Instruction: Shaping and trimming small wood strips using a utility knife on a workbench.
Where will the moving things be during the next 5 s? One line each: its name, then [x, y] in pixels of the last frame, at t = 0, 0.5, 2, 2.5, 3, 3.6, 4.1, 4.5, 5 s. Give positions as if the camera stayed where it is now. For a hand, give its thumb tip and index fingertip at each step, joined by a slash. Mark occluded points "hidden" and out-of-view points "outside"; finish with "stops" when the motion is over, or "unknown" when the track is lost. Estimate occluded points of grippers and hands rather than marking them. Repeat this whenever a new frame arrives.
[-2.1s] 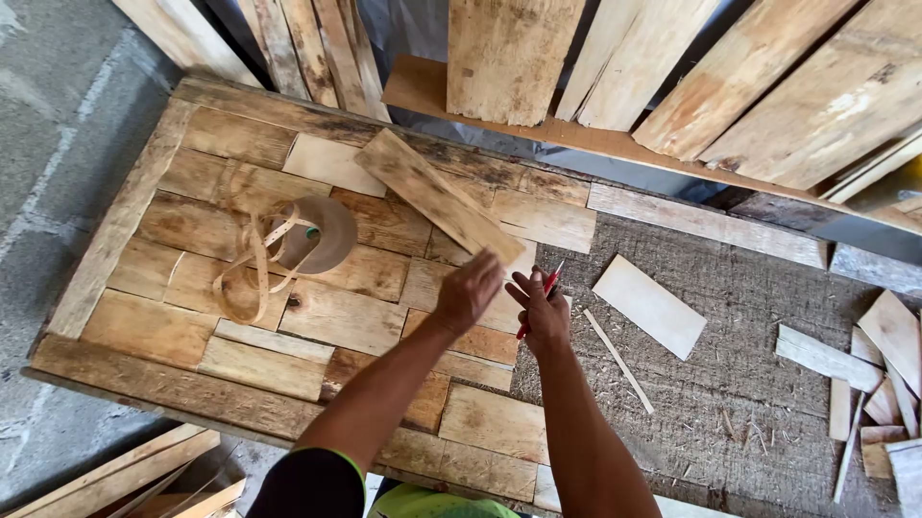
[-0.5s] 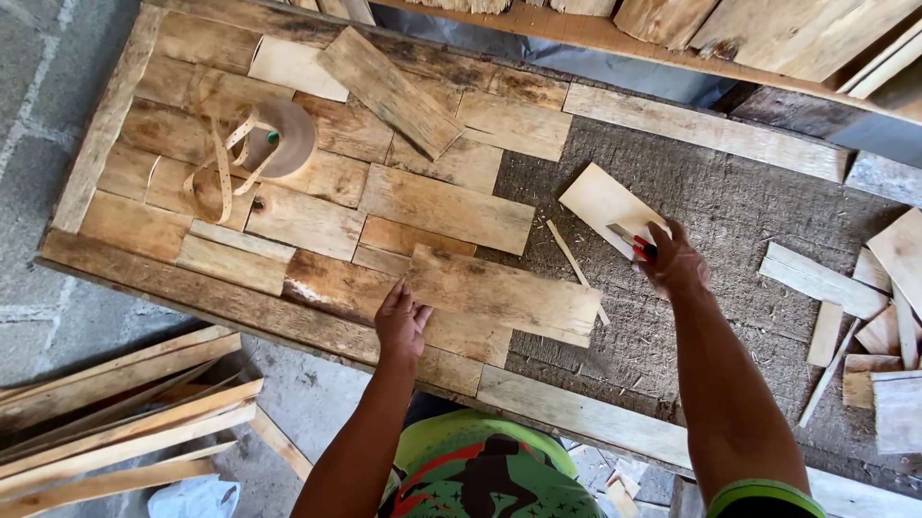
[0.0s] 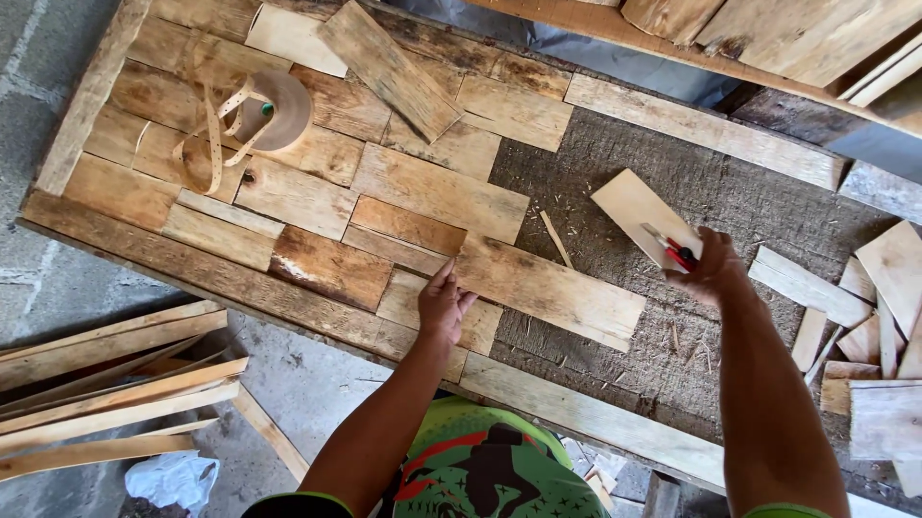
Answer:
red utility knife: [674, 250] [689, 276] [610, 306] [701, 294] [660, 307] [661, 329] [668, 351] [634, 358] [632, 368]
long tan wood slat: [549, 291] [595, 280] [623, 282] [619, 296] [653, 297] [640, 288] [502, 170] [452, 97] [441, 87]
pale rectangular wood piece: [645, 220] [657, 231] [587, 273] [585, 273] [590, 269] [596, 263] [633, 263] [609, 268] [614, 275]
left hand: [454, 275]/[454, 260] [513, 262]/[515, 247] [519, 266]/[516, 254] [519, 268]/[515, 252] [519, 265]/[515, 254] [532, 266]/[529, 254] [401, 153]/[397, 149] [360, 78]/[355, 79] [362, 63]/[347, 65]
right hand: [663, 281]/[702, 231] [678, 306]/[720, 251] [609, 318]/[635, 270] [679, 304]/[692, 296] [631, 311]/[644, 312] [640, 316]/[648, 314] [655, 332]/[665, 327] [626, 335]/[637, 333] [628, 343]/[638, 343]

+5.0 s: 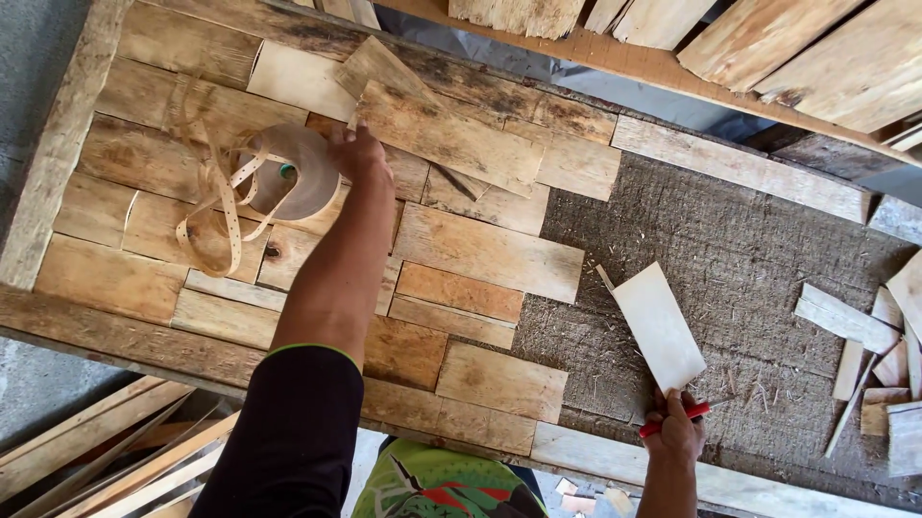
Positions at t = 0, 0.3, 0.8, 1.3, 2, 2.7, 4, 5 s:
red utility knife: [683, 416] [680, 412] [676, 406] [673, 405] [678, 405] [693, 418] [764, 414] [769, 454]
long tan wood slat: [449, 138] [450, 138] [452, 135] [450, 131] [457, 123] [457, 235] [418, 264] [418, 264]
tan wood slat with dark edge: [386, 72] [386, 72] [386, 72] [391, 69] [393, 66] [369, 197] [415, 255] [415, 255]
pale rectangular wood piece: [658, 327] [650, 325] [645, 323] [644, 320] [644, 321] [656, 334] [728, 336] [726, 339]
thin wood strip: [605, 278] [605, 278] [605, 278] [605, 278] [605, 278] [605, 278] [605, 278] [566, 336]
left hand: [359, 121]/[339, 122] [415, 146]/[394, 159] [450, 138]/[400, 156] [468, 127]/[423, 136] [454, 132]/[433, 133] [441, 250]/[425, 247] [605, 403]/[595, 379] [603, 368]/[596, 374]
right hand: [675, 391]/[683, 388] [672, 387]/[680, 386] [667, 383]/[676, 385] [664, 381]/[673, 383] [667, 381]/[676, 384] [682, 392]/[690, 393] [747, 389]/[758, 394] [760, 459]/[781, 451]

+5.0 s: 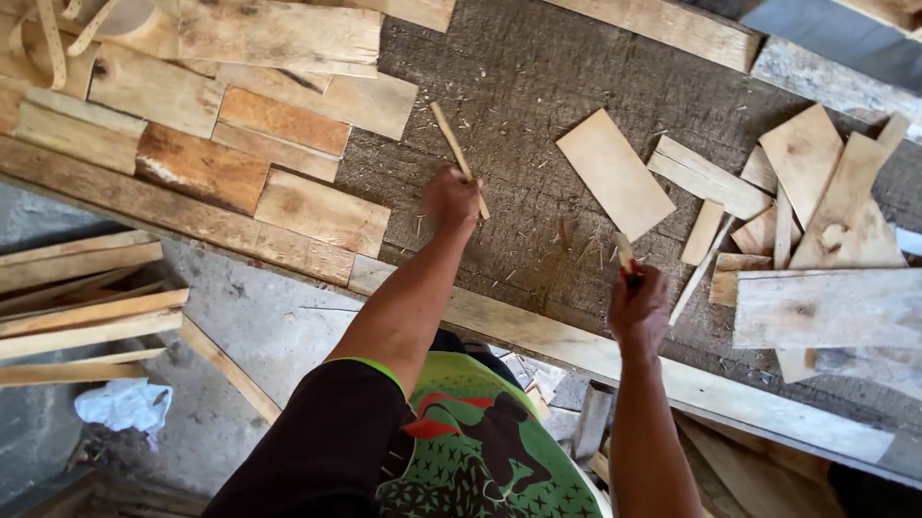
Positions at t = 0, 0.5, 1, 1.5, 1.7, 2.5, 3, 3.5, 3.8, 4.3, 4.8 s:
red utility knife: [630, 270] [604, 256] stops
thin wood strip: [460, 158] [485, 161] [410, 196] [394, 199] [372, 189] [399, 171] [372, 186] [374, 183] [377, 183] [376, 184] [369, 185]
left hand: [476, 178]/[470, 184] [480, 181]/[478, 184] [348, 183]/[352, 185] [293, 176]/[298, 184] [289, 174]/[294, 183] [316, 217]/[265, 184] [316, 209]/[270, 177] [325, 210]/[279, 171] [323, 212]/[278, 167] [324, 216]/[288, 166] [323, 211]/[276, 161]
right hand: [621, 277]/[644, 269] [549, 236]/[557, 224] [398, 213]/[395, 201] [377, 207]/[378, 201] [359, 198]/[363, 197] [386, 188]/[386, 183] [357, 190]/[359, 188] [359, 182]/[355, 180] [360, 183]/[357, 179] stops

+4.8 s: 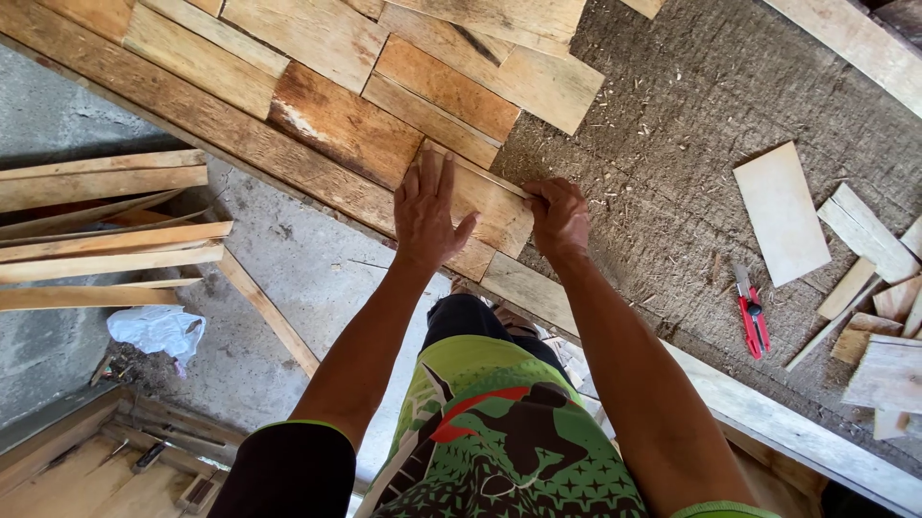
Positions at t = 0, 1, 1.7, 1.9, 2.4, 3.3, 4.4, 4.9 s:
red utility knife: [751, 309] [751, 309] [751, 309] [744, 316] [764, 309] [680, 278] [658, 281] [654, 297]
thin wood strip: [478, 170] [624, 198] [675, 200] [672, 200] [680, 198] [686, 191] stops
left hand: [478, 215]/[445, 151] [617, 244]/[616, 232] [654, 234]/[651, 234] [653, 230]/[651, 231] [655, 226]/[651, 225] [622, 239]/[650, 251] [624, 240]/[655, 243] [622, 234]/[654, 244]
right hand: [526, 198]/[525, 190] [628, 256]/[630, 247] [735, 282]/[740, 275] [723, 325]/[748, 313] [744, 315]/[743, 327] [655, 296]/[681, 268] [638, 311]/[662, 272] [636, 324]/[661, 286]

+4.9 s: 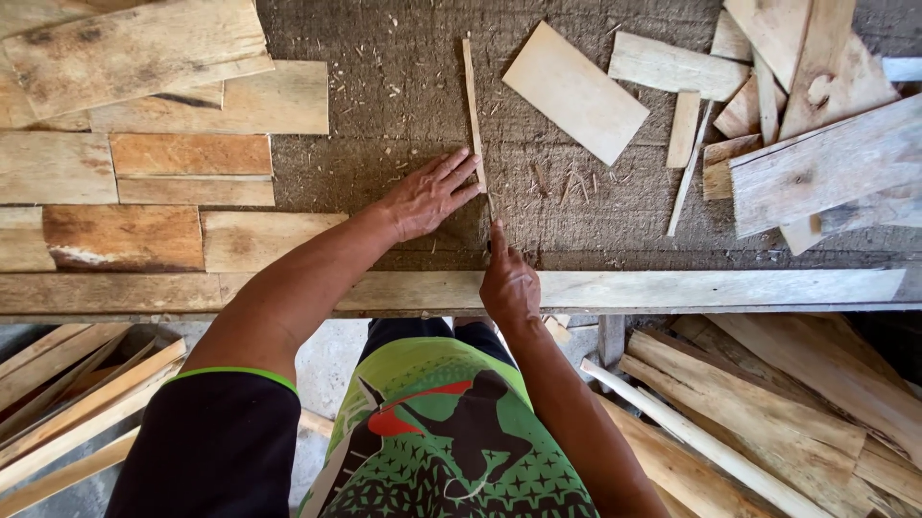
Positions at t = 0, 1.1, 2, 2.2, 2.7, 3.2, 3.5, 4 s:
red utility knife: [490, 237] [476, 86] [515, 134] [513, 134] [508, 131] stops
left hand: [442, 189]/[482, 181] [445, 199]/[480, 166] [433, 175]/[471, 148] [446, 165]/[477, 144] [451, 168]/[481, 143] [440, 166]/[481, 134] [434, 166]/[475, 139] [470, 178]/[464, 141]
right hand: [503, 266]/[502, 220] [495, 133]/[492, 83] [490, 174]/[493, 176] [481, 180]/[493, 176] [481, 179]/[492, 173] [485, 174]/[492, 177] [484, 175]/[486, 175] [514, 180]/[512, 143]

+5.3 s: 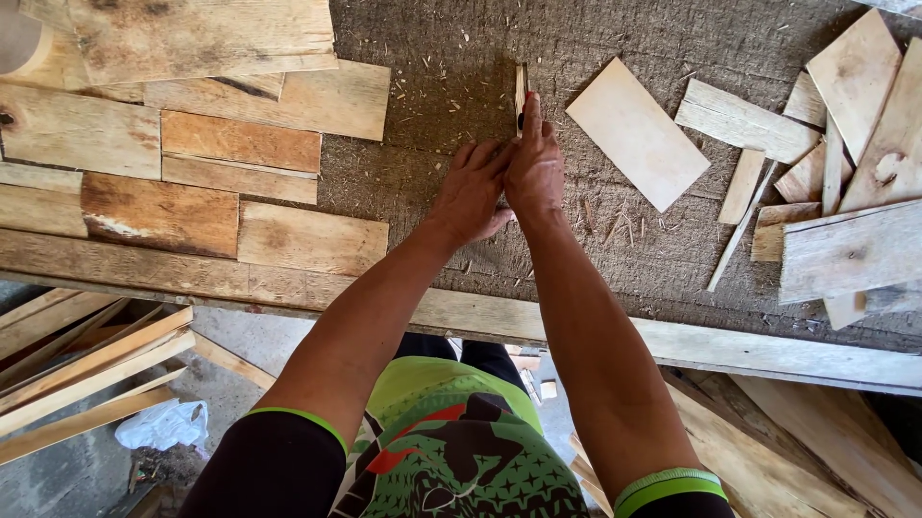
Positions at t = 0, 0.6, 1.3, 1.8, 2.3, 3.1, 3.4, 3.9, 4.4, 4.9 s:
red utility knife: [523, 112] [522, 112] [524, 125] [527, 133] [527, 137] [525, 141] [526, 143] [530, 152] [530, 157] [531, 163]
thin wood strip: [519, 98] [517, 101] [520, 113] [521, 130] [520, 139] [521, 135] [521, 136] stops
right hand: [525, 152]/[538, 92] [530, 156]/[527, 98] [529, 154]/[532, 106] [538, 168]/[537, 115] [541, 166]/[535, 121] [536, 162]/[534, 123] [538, 167]/[533, 131] [542, 178]/[540, 135] [540, 184]/[538, 143] [546, 194]/[538, 145]

